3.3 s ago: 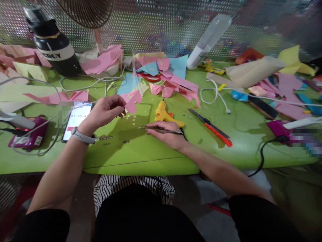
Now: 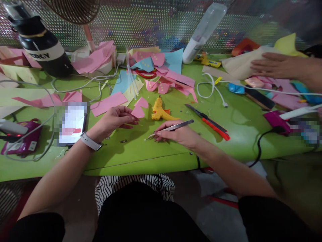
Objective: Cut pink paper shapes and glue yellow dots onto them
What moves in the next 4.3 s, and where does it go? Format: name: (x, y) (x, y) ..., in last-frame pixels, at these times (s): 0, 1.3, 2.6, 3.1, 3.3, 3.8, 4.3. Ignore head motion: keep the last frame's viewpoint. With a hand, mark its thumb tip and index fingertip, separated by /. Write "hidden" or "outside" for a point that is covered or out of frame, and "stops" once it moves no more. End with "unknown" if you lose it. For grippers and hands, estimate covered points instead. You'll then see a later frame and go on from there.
pink paper cutout: (139, 108) (140, 112) (143, 125) (143, 125) (143, 126) (143, 126) (146, 120)
metal tweezers: (170, 128) (179, 109) (167, 112) (167, 112) (168, 113) (173, 111) (182, 107)
small yellow paper dot: (145, 140) (147, 121) (137, 124) (137, 125) (136, 125) (136, 124) hidden
left hand: (138, 119)/(133, 116) (137, 123)/(133, 119) (139, 130)/(135, 126) (139, 131)/(136, 127) (138, 130)/(136, 127) (138, 128)/(136, 128) (140, 125)/(132, 126)
right hand: (154, 134)/(155, 134) (159, 114)/(162, 110) (151, 116)/(155, 113) (150, 117)/(155, 114) (150, 117)/(154, 114) (154, 113)/(157, 111) (163, 103)/(161, 103)

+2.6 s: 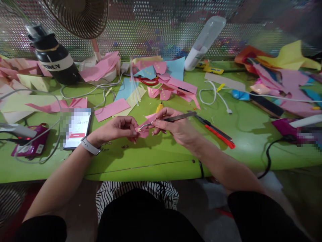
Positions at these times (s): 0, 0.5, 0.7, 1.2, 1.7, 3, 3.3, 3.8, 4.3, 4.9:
pink paper cutout: (144, 131) (144, 131) (144, 132) (144, 132) (148, 126) (133, 107) (135, 107) (133, 111) (133, 118) (135, 124)
metal tweezers: (169, 120) (169, 119) (169, 120) (174, 118) (183, 115) (151, 143) stops
yellow glue gun: (160, 109) (160, 109) (160, 109) (160, 109) (160, 109) (160, 109) (163, 120) (180, 109) (170, 139) (186, 166)
left hand: (141, 136)/(137, 132) (140, 137)/(138, 133) (140, 136)/(138, 133) (139, 134)/(137, 133) (142, 131)/(134, 132) (131, 120)/(123, 115) (131, 126)/(123, 117) (130, 123)/(124, 119) (130, 126)/(127, 119) (135, 131)/(132, 122)
right hand: (152, 123)/(157, 120) (152, 123)/(156, 121) (151, 123)/(156, 121) (156, 120)/(158, 118) (164, 111)/(163, 110) (164, 129)/(155, 116) (170, 127)/(166, 122) (175, 116)/(177, 104) (155, 143)/(159, 133) (158, 145)/(157, 134)

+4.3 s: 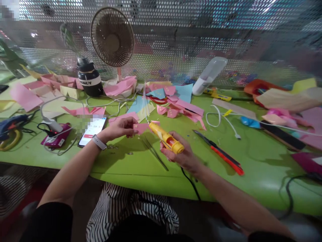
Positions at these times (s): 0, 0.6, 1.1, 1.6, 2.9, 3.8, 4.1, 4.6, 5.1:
pink paper cutout: (142, 127) (143, 133) (144, 124) (149, 125) stops
yellow glue gun: (166, 137) (170, 147) (169, 142) (164, 146) (161, 144) stops
right hand: (158, 151)/(163, 143) (161, 152)/(161, 143) (159, 146)/(164, 139) (154, 151)/(160, 145) (152, 150)/(156, 144) (152, 150)/(156, 145) (152, 150)/(155, 145) (152, 150)/(157, 146) (152, 150)/(162, 148)

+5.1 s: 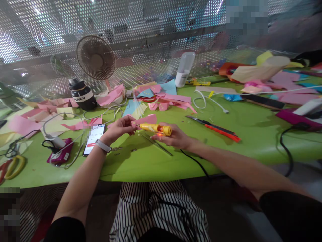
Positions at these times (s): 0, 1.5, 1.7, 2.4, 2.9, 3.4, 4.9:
pink paper cutout: (145, 120) (135, 112) (135, 113) (136, 114) stops
metal tweezers: (158, 145) (153, 141) (156, 140) (159, 131) (160, 129) (164, 122) (154, 117)
left hand: (138, 130)/(135, 124) (132, 121)/(128, 116) (132, 122)/(128, 116) (133, 122)/(129, 117) (133, 121)/(128, 117) (134, 123)/(130, 118) (135, 123)/(131, 120)
right hand: (152, 139)/(160, 136) (160, 148)/(162, 146) (161, 141)/(162, 142) (162, 132)/(156, 129) (157, 125)/(161, 127) (151, 128)/(153, 129) (142, 122)/(145, 123)

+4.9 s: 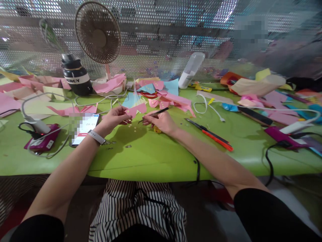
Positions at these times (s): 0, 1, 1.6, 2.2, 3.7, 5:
pink paper cutout: (136, 110) (134, 113) (135, 111) (135, 111) (139, 123) (139, 125)
metal tweezers: (154, 114) (162, 111) (159, 110) (160, 110) (161, 112) (160, 113)
left hand: (133, 117)/(129, 114) (136, 120)/(131, 116) (137, 117)/(132, 114) (137, 119)/(132, 115) (134, 127)/(133, 123) (136, 129)/(135, 124)
right hand: (141, 118)/(143, 119) (148, 112)/(146, 115) (150, 105)/(150, 112) (150, 107)/(150, 113) (152, 110)/(149, 115) (150, 112)/(148, 116)

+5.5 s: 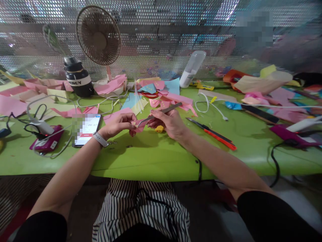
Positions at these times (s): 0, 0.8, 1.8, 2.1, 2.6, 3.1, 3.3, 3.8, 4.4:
pink paper cutout: (139, 126) (145, 122) (137, 108) (138, 110) (138, 114) (140, 117) stops
metal tweezers: (160, 113) (175, 102) (150, 146) stops
yellow glue gun: (160, 128) (160, 128) (163, 125) (163, 124) (172, 115) (170, 117) (162, 125) (159, 127) (158, 127)
left hand: (137, 129)/(135, 124) (139, 126)/(133, 126) (132, 116)/(128, 115) (134, 123)/(130, 115) (136, 125)/(129, 116) (138, 127)/(134, 117) (140, 128)/(135, 117) stops
right hand: (151, 112)/(150, 116) (165, 97)/(162, 102) (164, 132)/(157, 120) (170, 132)/(168, 127) (167, 126)/(165, 121) (162, 124)/(165, 129) (152, 136)/(156, 134) (151, 139)/(153, 133) (150, 139)/(153, 134)

